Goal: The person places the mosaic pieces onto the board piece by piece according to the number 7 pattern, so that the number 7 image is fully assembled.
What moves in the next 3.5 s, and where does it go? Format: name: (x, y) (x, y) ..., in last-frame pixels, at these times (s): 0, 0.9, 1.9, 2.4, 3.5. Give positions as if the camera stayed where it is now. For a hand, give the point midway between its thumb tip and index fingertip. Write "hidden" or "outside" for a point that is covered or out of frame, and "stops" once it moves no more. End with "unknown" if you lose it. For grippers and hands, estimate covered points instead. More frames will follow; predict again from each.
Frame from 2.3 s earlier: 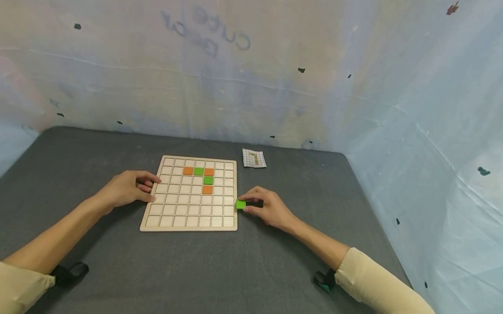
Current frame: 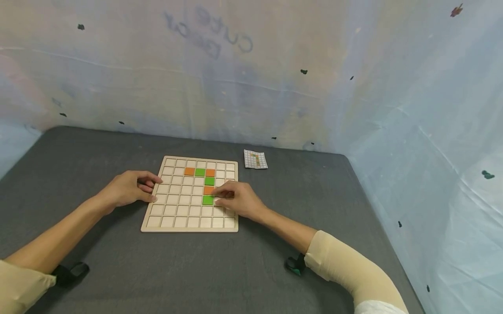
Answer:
orange square mosaic tile: hidden (268, 222) (269, 222) (266, 219) (232, 206)
right hand: (210, 200) (243, 204) (266, 221) (264, 220) (228, 207)

